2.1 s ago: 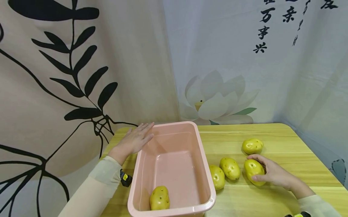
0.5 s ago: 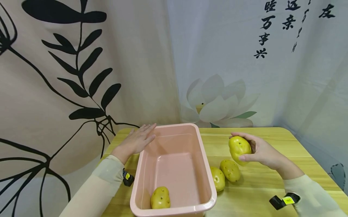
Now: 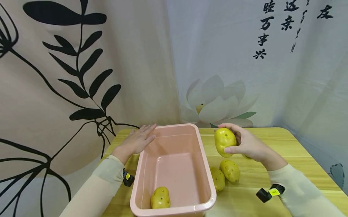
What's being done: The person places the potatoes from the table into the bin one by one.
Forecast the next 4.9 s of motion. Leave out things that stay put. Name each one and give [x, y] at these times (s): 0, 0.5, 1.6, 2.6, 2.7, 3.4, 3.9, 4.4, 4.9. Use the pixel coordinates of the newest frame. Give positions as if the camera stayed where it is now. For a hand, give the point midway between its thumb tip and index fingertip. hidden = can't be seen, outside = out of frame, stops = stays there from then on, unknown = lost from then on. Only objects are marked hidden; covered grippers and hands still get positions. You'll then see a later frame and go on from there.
yellow potato: [225, 142] [205, 136] [175, 133] [166, 150] [167, 154] [172, 168] [187, 168] stops
right hand: [218, 139] [197, 133] [167, 130] [157, 148] [157, 152] [161, 168] [161, 167] [161, 165] [160, 163]

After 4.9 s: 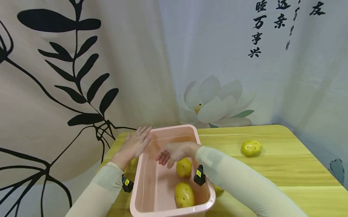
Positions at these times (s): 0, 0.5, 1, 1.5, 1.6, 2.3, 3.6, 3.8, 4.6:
right hand: [159, 165] [159, 163] [157, 158] [155, 154] [156, 153] [156, 149] [218, 143] [225, 142] [228, 149]

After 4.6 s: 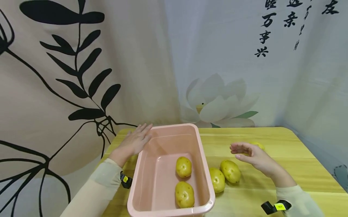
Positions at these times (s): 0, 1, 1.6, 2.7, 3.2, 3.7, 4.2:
yellow potato: [231, 171] [231, 171] [231, 171] [233, 170] [233, 169] [232, 166] [233, 160]
right hand: [230, 150] [225, 158] [224, 162] [224, 164] [225, 164] [225, 161] [226, 155]

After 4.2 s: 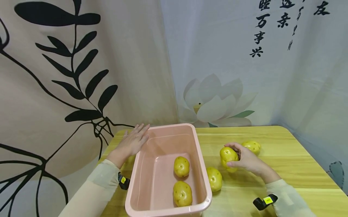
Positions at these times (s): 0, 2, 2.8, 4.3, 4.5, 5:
yellow potato: [229, 159] [205, 133] [182, 136] [162, 145] [161, 149] [162, 157]
right hand: [222, 154] [197, 130] [173, 133] [155, 140] [153, 145] [153, 155]

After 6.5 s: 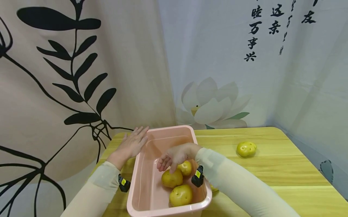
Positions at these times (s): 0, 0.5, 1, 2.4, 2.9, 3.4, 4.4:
right hand: [162, 172] [159, 168] [157, 165] [160, 149] [170, 147] [182, 148] [202, 151]

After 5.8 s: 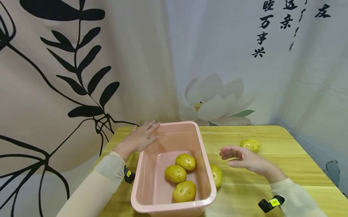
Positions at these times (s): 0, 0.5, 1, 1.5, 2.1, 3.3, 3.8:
yellow potato: [216, 176] [216, 176] [216, 176] [216, 178] [220, 176] [224, 173] [224, 173]
right hand: [221, 156] [217, 162] [211, 166] [207, 171] [214, 169] [218, 168] [217, 168]

